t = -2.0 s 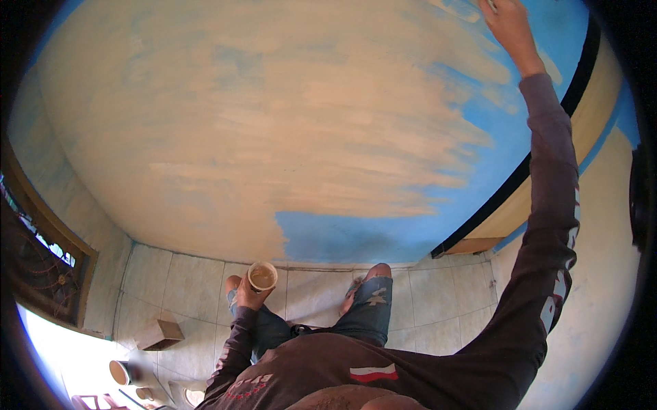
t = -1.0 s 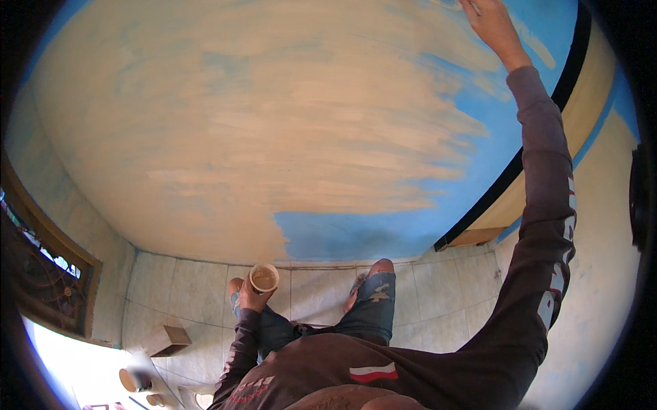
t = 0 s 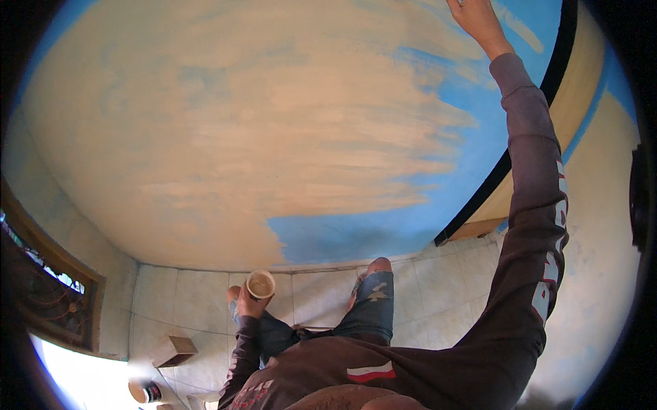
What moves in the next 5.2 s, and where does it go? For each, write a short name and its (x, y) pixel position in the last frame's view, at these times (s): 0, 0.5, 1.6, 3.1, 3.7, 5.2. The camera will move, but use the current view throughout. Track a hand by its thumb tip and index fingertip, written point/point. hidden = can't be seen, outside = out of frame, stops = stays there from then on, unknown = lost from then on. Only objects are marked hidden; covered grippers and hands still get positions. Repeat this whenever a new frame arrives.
paintbrush with orange handle tip: (460, 3) (491, 23) (491, 9) hidden (491, 19) (500, 17)
right hand: outside (512, 38)/(504, 23) (506, 26)/(500, 13) outside (512, 33)/(505, 21) (515, 39)/(511, 28)

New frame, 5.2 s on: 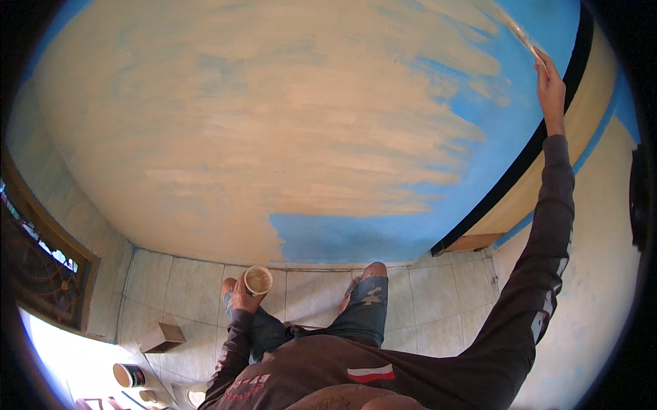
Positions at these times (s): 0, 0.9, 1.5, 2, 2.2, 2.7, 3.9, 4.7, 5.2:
plastic cup of beige paint: (258, 281) (258, 281) (258, 275) (268, 238) (278, 229) (288, 232) (289, 218) (298, 243) (300, 235)
paintbrush with orange handle tip: (524, 38) (497, 55) (427, 36) (393, 99) (406, 96) (414, 53) (358, 192) (297, 239) (306, 227)
left hand: (266, 291)/(247, 271) (267, 291)/(248, 272) (270, 285)/(250, 267) (288, 256)/(263, 223) (297, 254)/(272, 216) (304, 256)/(282, 217) (302, 241)/(276, 204) (310, 254)/(292, 215) (308, 251)/(287, 209)
right hand: (537, 62)/(534, 50) (513, 66)/(514, 62) (455, 51)/(449, 51) (422, 114)/(408, 116) (430, 120)/(410, 126) (436, 73)/(415, 85) (393, 184)/(391, 182) (313, 243)/(318, 239) (314, 232)/(321, 223)

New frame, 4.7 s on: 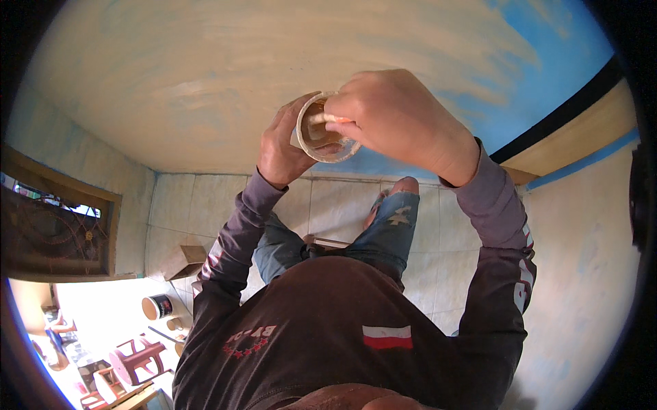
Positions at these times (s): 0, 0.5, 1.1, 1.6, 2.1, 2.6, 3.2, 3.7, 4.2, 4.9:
plastic cup of beige paint: (324, 131) (327, 123) (326, 109) (370, 23) (317, 67) (288, 154) (283, 164) stops
paintbrush with orange handle tip: (323, 119) (335, 103) (390, 93) outside hidden hidden hidden hidden hidden hidden
left hand: (339, 145)/(318, 97) (336, 142)/(312, 92) (347, 132)/(318, 93) (404, 48)/(355, 7) (342, 93)/(310, 57) (301, 174)/(282, 147) (296, 182)/(276, 161) stops
right hand: (342, 125)/(350, 120) (345, 108)/(353, 101) (428, 80)/(426, 94) unknown

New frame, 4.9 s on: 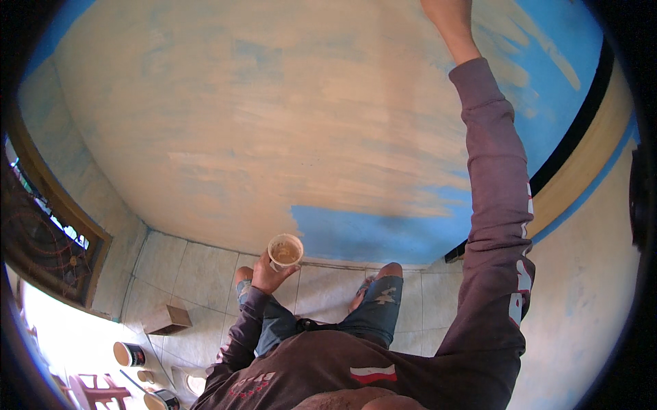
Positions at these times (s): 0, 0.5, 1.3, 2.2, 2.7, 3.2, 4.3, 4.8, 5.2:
paintbrush with orange handle tip: hidden hidden (529, 61) (534, 60) (538, 59) (586, 99) hidden (569, 88) (589, 115)
right hand: outside outside (544, 69)/(549, 73) outside/(488, 7) (545, 62)/(546, 71) (587, 98)/(593, 106) (481, 12)/(483, 23) (583, 101)/(584, 107) (589, 111)/(591, 119)

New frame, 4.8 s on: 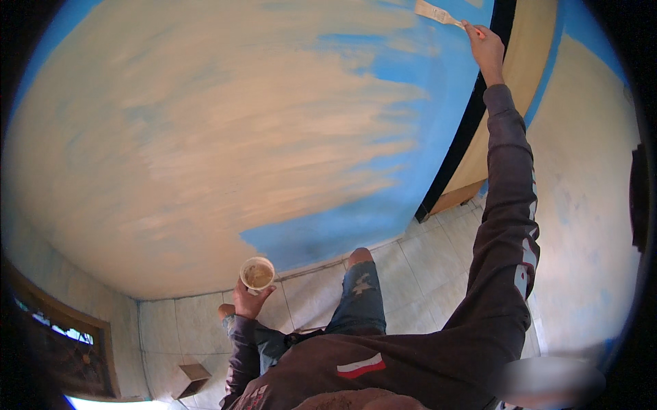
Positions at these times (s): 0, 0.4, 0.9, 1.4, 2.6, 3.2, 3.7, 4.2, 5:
plastic cup of beige paint: (257, 275) (253, 276) (255, 273) (261, 274) (274, 282) (266, 280) (225, 263) (164, 228) (208, 280)
paintbrush with orange handle tip: (446, 18) (478, 33) (413, 101) (313, 207) (275, 279) (269, 279) (245, 252) (173, 200) (162, 144)
left hand: (272, 288)/(251, 271) (270, 288)/(248, 274) (272, 287)/(250, 268) (275, 291)/(254, 268) (281, 298)/(266, 268) (273, 296)/(255, 270) (237, 276)/(215, 254) (177, 235)/(159, 226) (220, 288)/(202, 278)
right hand: (463, 23)/(470, 28) (475, 29)/(482, 35) outside (347, 199)/(343, 211) (273, 282)/(278, 277) (275, 270)/(279, 271) (269, 240)/(269, 247) (192, 197)/(195, 199) (170, 150)/(175, 143)

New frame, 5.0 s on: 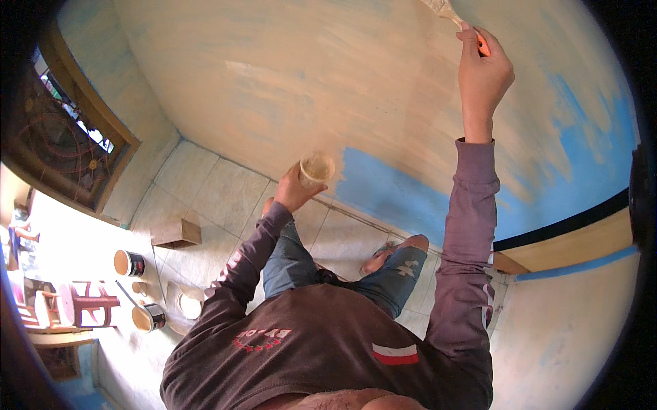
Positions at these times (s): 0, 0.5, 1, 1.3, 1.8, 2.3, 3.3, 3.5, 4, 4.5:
plastic cup of beige paint: (316, 169) (308, 194) (317, 202) stops
paintbrush with orange handle tip: (449, 11) outside outside outside (527, 51) outside (489, 14) (503, 33) outside (454, 31)
left hand: (325, 187)/(310, 162) (317, 209)/(302, 187) (323, 215)/(311, 190) stops
right hand: (459, 26)/(461, 25) outside outside (443, 1)/(445, 6) (533, 66)/(537, 69) outside (508, 29)/(510, 37) (520, 45)/(524, 54) outside (463, 43)/(467, 48)

